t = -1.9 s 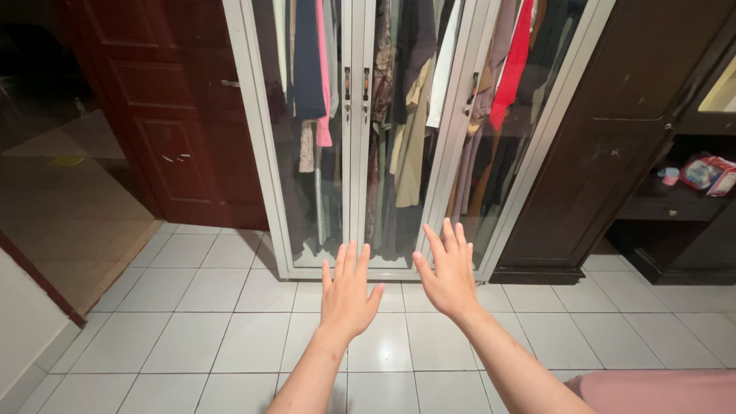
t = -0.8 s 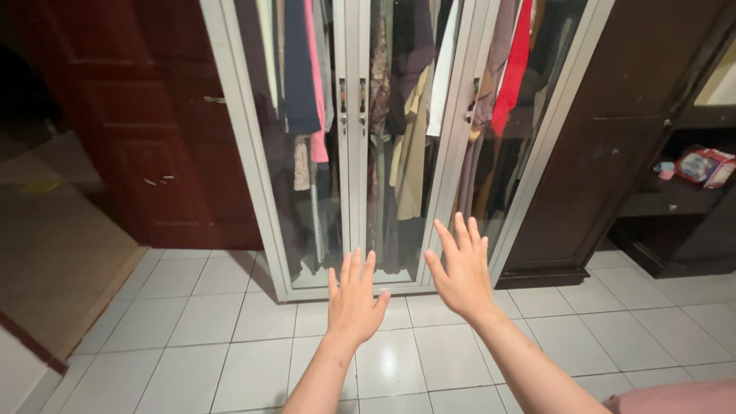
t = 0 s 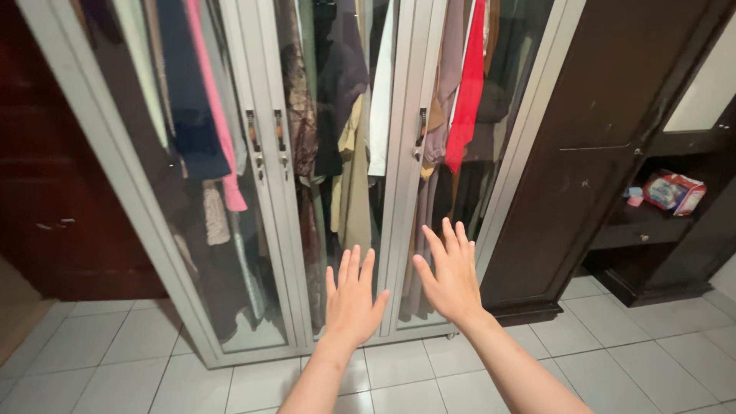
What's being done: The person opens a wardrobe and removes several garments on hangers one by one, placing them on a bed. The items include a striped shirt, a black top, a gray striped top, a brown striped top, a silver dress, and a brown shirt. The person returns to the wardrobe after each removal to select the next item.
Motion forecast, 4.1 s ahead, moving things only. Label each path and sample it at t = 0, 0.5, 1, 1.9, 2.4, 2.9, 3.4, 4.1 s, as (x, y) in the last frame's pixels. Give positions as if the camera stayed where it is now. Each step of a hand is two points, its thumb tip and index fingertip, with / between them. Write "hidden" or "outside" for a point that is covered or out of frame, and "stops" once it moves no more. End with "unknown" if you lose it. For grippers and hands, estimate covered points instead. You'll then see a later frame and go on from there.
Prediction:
glass wardrobe door with silver frame: (474, 136) (474, 136) (474, 136) (474, 136) (484, 138) (487, 129) (487, 131) (520, 129)
left hand: (385, 295)/(368, 251) (388, 234)/(378, 200) (403, 199)/(399, 169) (408, 191)/(406, 161) (413, 191)/(410, 162) (428, 192)/(426, 159) (442, 188)/(443, 156) (495, 212)/(500, 175)
right hand: (416, 259)/(426, 227) (411, 211)/(421, 188) (420, 183)/(429, 167) (423, 186)/(420, 198) (421, 164)/(428, 157) (432, 162)/(433, 164) (454, 173)/(459, 177) (509, 177)/(532, 167)

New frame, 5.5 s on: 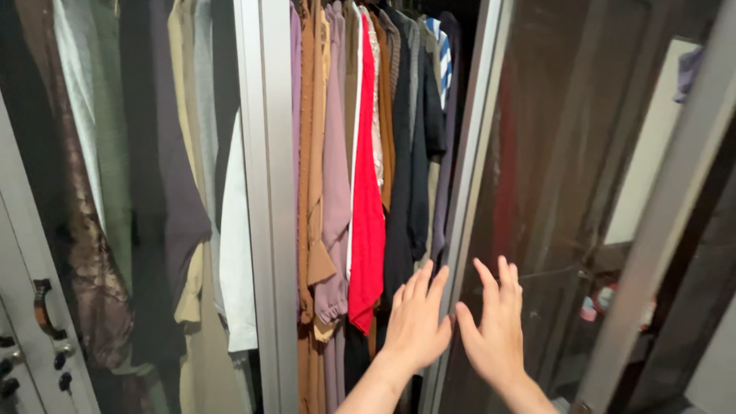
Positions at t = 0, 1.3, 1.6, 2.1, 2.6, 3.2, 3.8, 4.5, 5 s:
blue-and-white striped shirt with dark garment on hangers: (440, 92) (440, 92) (440, 92) (440, 92) (480, 8) (484, 25) (488, 39) (484, 48) (485, 42)
left hand: (448, 318)/(441, 268) (430, 127)/(435, 87) (444, 104)/(454, 60) (471, 67)/(485, 25) (473, 39)/(475, 14) (481, 31)/(477, 12) (475, 28)/(473, 15) (471, 36)/(470, 25) (473, 43)/(471, 30)
right hand: (459, 305)/(480, 262) (432, 95)/(447, 67) (457, 67)/(474, 46) (484, 43)/(498, 32) outside (483, 6)/outside (486, 17)/(494, 16) outside/(500, 1) outside/(509, 1)

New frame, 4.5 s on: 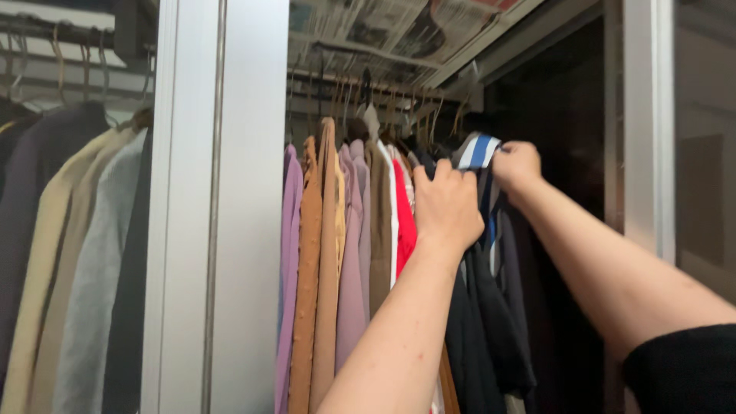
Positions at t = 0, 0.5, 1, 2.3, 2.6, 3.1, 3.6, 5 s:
blue-and-white striped shirt with dark garment on hangers: (500, 241) (520, 264) (533, 361) hidden hidden hidden hidden hidden
left hand: (468, 200)/(463, 188) (473, 210)/(467, 194) (489, 258)/(471, 206) outside outside unknown
right hand: (495, 151)/(493, 152) (510, 146)/(508, 155) (532, 168)/(535, 177) unknown

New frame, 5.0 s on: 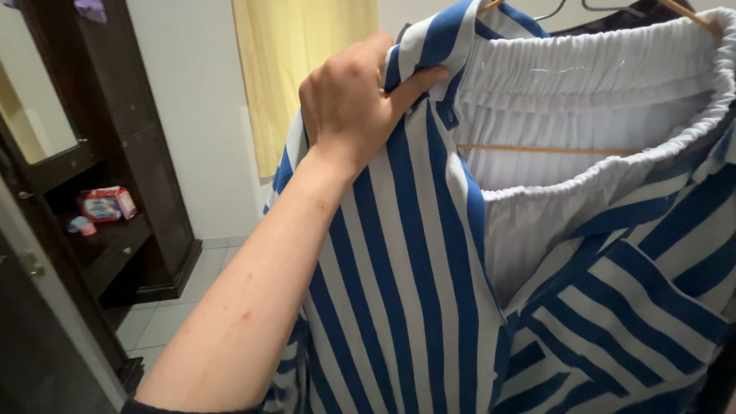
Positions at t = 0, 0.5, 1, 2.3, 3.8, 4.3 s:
blue-and-white striped shirt with dark garment on hangers: (506, 276) (494, 291) (473, 245) (422, 295) (425, 337) (425, 337)
left hand: (444, 76)/(391, 76) (443, 165)/(412, 153) (432, 174)/(409, 175) (399, 254)/(386, 256) (428, 247)/(418, 223) (421, 253)/(406, 221)
right hand: (651, 167)/(667, 143) (631, 185)/(637, 174) (558, 182)/(562, 172) (464, 264)/(463, 261) (444, 231)/(447, 212) (442, 233)/(442, 210)

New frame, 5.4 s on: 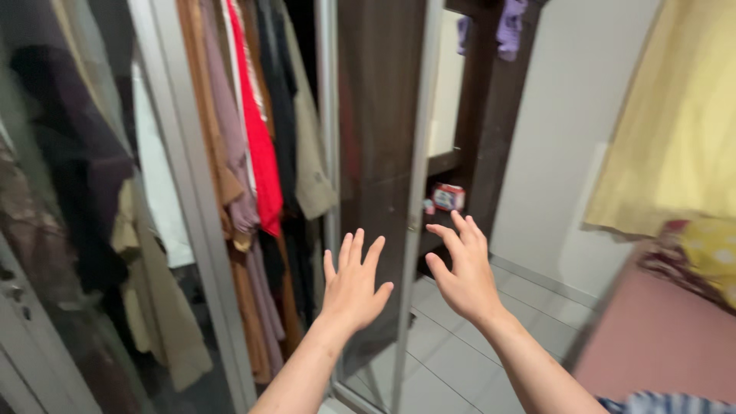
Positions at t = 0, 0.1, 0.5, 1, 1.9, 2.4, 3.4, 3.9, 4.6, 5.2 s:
black top with khaki garment on hangers: (301, 127) (301, 127) (301, 127) (301, 127) (301, 127) (301, 127) (365, 27) (361, 28) (360, 36) (365, 24)
left hand: (388, 287)/(378, 238) (361, 274)/(351, 227) (337, 230)/(328, 190) (340, 161)/(334, 129) (335, 53)/(340, 13) (333, 26)/outside (339, 4)/outside outside (337, 8)/outside (340, 7)/outside
right hand: (431, 259)/(431, 227) (401, 248)/(403, 219) (365, 208)/(366, 185) (350, 142)/(349, 125) (348, 27)/(354, 6) outside outside outside outside outside

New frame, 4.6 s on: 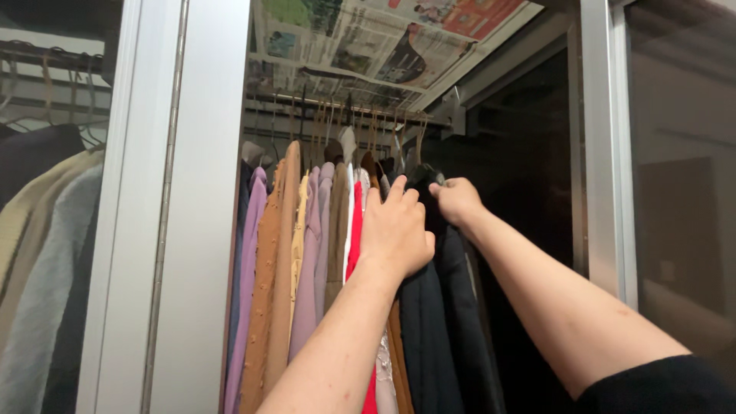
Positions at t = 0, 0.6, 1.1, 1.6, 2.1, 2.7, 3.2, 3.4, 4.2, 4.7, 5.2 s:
black top with khaki garment on hangers: (462, 316) (478, 317) (520, 405) outside outside hidden hidden hidden hidden hidden hidden
left hand: (423, 233)/(410, 215) (427, 233)/(407, 214) (446, 311)/(414, 252) (454, 356)/(429, 313) outside/(397, 376) unknown
right hand: (430, 186)/(433, 198) (456, 158)/(459, 175) (462, 239)/(466, 257) (540, 369)/(564, 386) unknown

